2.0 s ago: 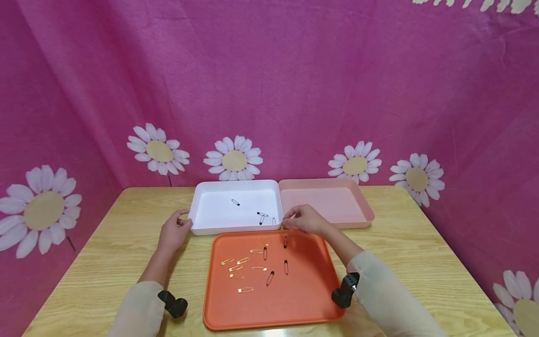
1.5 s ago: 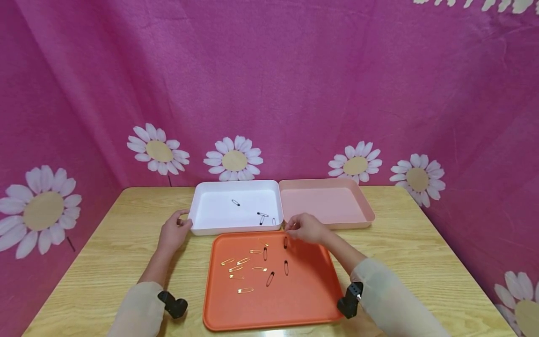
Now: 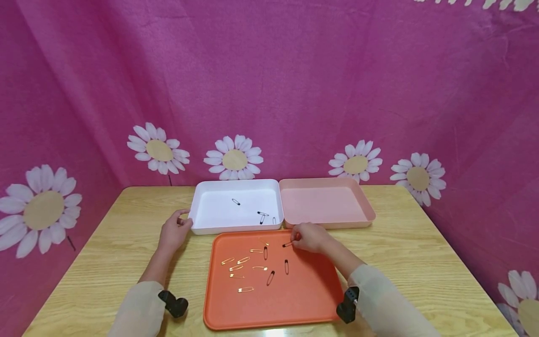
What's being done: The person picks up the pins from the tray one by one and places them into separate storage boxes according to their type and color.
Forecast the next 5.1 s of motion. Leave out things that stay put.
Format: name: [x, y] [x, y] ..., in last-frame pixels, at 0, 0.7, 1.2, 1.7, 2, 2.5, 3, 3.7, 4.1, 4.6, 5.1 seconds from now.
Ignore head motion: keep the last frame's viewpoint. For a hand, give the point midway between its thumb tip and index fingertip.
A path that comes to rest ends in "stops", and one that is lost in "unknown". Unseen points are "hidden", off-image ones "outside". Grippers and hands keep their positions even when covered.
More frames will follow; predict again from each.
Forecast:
black safety pin: [288, 244] [288, 243] [289, 242] [290, 234] [290, 229] [288, 222] [281, 216] [275, 208] [273, 205] [269, 203] [267, 200]
right hand: [294, 239] [297, 242] [299, 242] [300, 236] [299, 231] [298, 223] [292, 218] [285, 210] [282, 207] [278, 206] [277, 204]

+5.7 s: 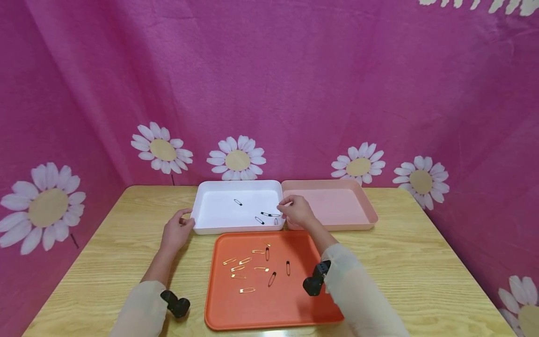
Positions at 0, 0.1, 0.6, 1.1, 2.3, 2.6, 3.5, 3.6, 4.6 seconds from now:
black safety pin: [288, 268] [288, 268] [288, 268] [288, 268] [286, 268] [286, 269] [282, 262] [283, 262] [287, 237]
right hand: [282, 205] [284, 206] [288, 215] [291, 230] [292, 259] [292, 260] [292, 259] [293, 258] [297, 236]

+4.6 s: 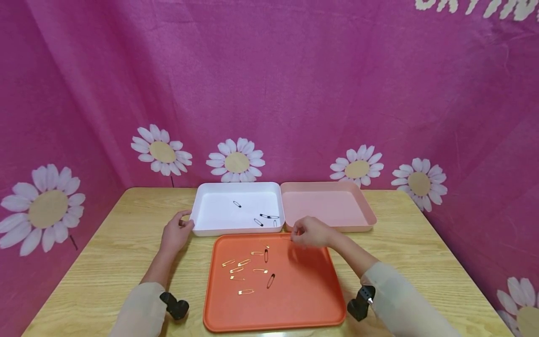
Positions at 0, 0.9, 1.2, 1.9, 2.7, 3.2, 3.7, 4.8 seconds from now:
black safety pin: [286, 239] [281, 224] [280, 220] [272, 214] [266, 210] [260, 202] stops
right hand: [296, 238] [291, 225] [290, 221] [283, 216] [277, 212] [274, 212] [274, 226] [276, 269]

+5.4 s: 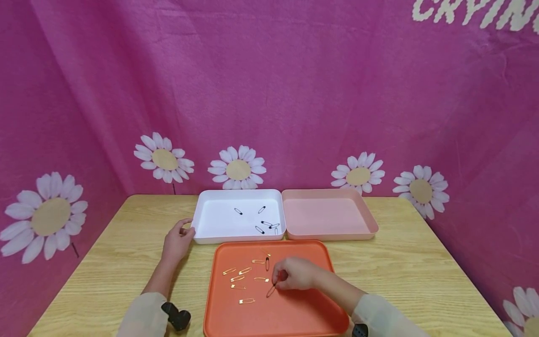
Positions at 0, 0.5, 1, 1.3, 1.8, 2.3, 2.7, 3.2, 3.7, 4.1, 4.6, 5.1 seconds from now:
black safety pin: [271, 290] [269, 289] [274, 285] [279, 274] [284, 248] [280, 230] [273, 221] [271, 215] [267, 211] [258, 226] stops
right hand: [280, 280] [281, 281] [286, 279] [289, 269] [294, 247] [291, 232] [285, 223] [282, 217] [276, 213] [271, 211] [276, 215] [275, 228]

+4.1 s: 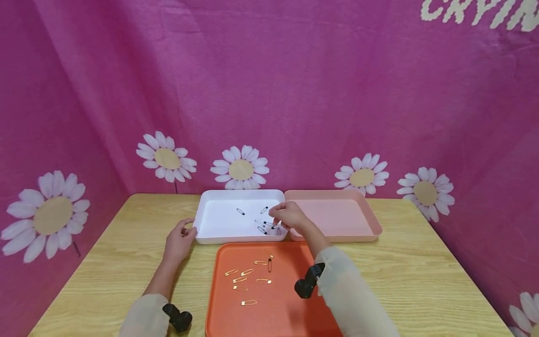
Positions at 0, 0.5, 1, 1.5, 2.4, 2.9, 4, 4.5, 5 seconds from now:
right hand: [273, 212] [279, 216] [278, 229] [276, 239] [275, 258] [276, 262] [281, 263] [283, 261] [286, 253]

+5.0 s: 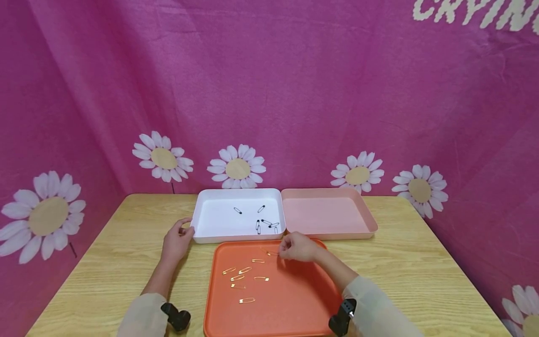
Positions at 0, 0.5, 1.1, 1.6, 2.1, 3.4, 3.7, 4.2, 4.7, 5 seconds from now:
black safety pin: [274, 255] [275, 244] [276, 232] [276, 228] [274, 224] [267, 216] [264, 214] [259, 212] [255, 224] [255, 224]
right hand: [283, 251] [285, 244] [287, 233] [286, 228] [285, 224] [278, 218] [275, 215] [269, 214] [262, 212] [271, 211]

